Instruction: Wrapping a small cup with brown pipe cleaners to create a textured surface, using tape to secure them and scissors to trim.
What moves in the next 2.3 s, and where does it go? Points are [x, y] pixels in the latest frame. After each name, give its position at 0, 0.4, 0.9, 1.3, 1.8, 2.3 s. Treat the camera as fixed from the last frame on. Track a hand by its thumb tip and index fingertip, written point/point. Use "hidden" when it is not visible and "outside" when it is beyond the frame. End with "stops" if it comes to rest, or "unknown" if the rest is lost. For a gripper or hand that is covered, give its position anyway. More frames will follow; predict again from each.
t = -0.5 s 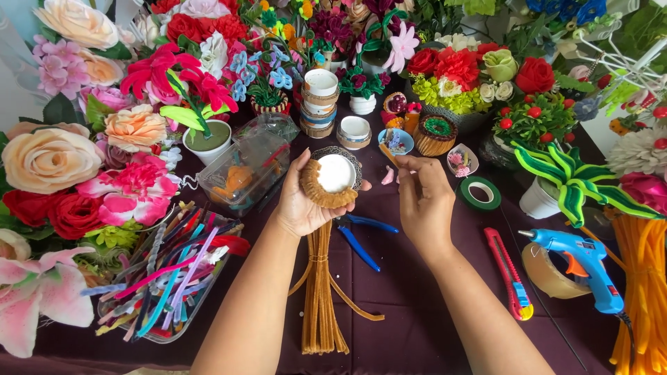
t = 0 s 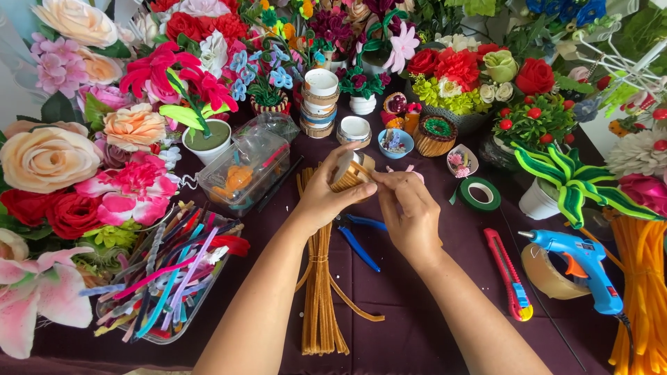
small cup wrapped in brown pipe cleaners: [350, 173] [349, 174] [347, 174] [348, 178] [355, 194] [360, 204]
single brown pipe cleaner: [367, 175] [367, 183] [368, 183] [365, 182] [391, 231] [393, 249]
left hand: [376, 191]/[359, 144] [374, 179]/[359, 138] [365, 173]/[357, 145] [358, 168]/[359, 152] [371, 191]/[373, 174] [379, 205]/[382, 178]
right hand: [380, 181]/[376, 177] [374, 187]/[371, 183] [374, 186]/[365, 182] [371, 187]/[365, 184] [378, 183]/[370, 178] [372, 194]/[364, 187]

